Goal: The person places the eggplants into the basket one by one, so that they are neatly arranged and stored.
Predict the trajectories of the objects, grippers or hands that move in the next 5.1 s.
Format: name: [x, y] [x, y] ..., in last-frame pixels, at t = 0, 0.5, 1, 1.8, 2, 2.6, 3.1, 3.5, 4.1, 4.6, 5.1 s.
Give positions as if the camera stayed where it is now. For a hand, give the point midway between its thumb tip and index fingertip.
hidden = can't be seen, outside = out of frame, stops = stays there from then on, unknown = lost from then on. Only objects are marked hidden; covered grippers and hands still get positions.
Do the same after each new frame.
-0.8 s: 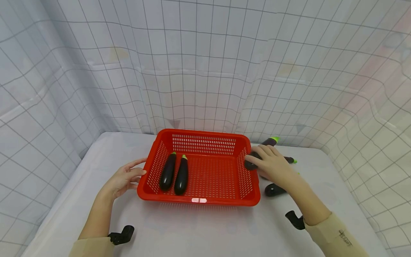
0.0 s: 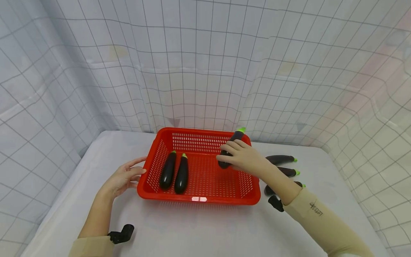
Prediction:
dark purple eggplant with green stem: [231, 149] [218, 152] [209, 155] [197, 165] [196, 167] [194, 170] stops
right hand: [218, 163] [206, 168] [199, 171] [187, 178] [186, 180] [183, 182] [183, 183] unknown

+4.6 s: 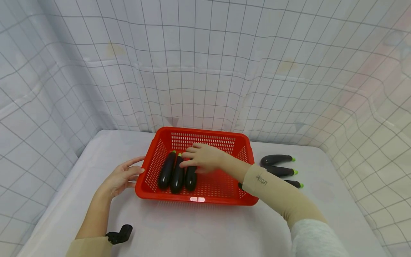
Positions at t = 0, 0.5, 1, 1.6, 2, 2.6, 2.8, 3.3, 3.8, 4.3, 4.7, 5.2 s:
right hand: [182, 170] [192, 158] [209, 157] [228, 160] [239, 163] [253, 167] [259, 171] [263, 180] [263, 186] stops

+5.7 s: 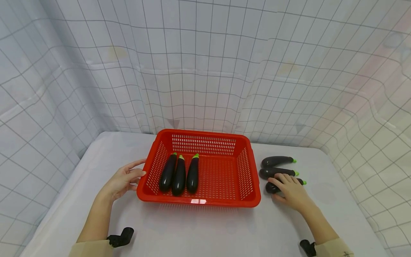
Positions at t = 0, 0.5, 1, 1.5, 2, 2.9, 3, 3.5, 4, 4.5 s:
dark purple eggplant with green stem: [284, 185] [284, 177] [283, 169] [279, 163] [270, 159] [243, 161] [240, 162] [229, 164] [222, 166] [218, 168]
right hand: [264, 187] [264, 181] [263, 174] [259, 170] [250, 169] [226, 173] [223, 174] [214, 178] [208, 181] [205, 183]

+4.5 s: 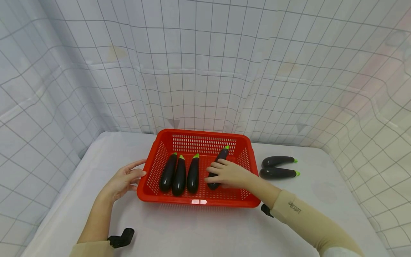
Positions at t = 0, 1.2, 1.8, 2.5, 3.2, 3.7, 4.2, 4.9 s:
dark purple eggplant with green stem: [218, 168] [212, 173] [211, 174] stops
right hand: [205, 183] [201, 186] [200, 187] [200, 186] [200, 185] [203, 179] [211, 170] [230, 162]

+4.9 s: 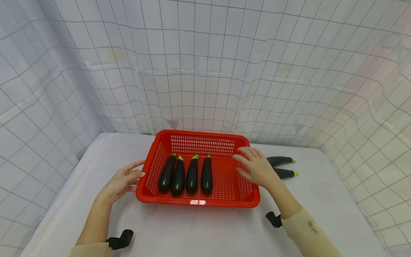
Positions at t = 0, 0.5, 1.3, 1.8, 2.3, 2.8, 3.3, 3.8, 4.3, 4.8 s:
dark purple eggplant with green stem: [279, 173] [279, 173] [279, 173] [279, 173] [277, 174] [277, 174] [277, 174] [278, 174] [278, 168] [277, 159]
right hand: [228, 162] [245, 159] [255, 168] [255, 172] [256, 174] [256, 174] [256, 174] [256, 174] [256, 169] [255, 162]

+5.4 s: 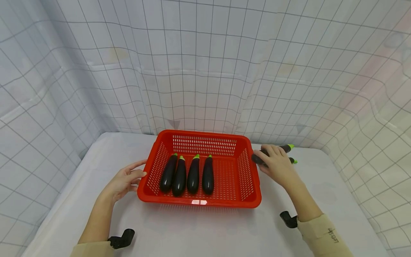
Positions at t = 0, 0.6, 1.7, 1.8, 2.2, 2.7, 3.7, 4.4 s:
dark purple eggplant with green stem: [272, 153] [262, 154] [238, 163] [236, 164] [231, 165] [225, 169] [221, 173] [220, 174]
right hand: [249, 160] [242, 162] [223, 177] [221, 178] [217, 182] [213, 187] [211, 190] [210, 191]

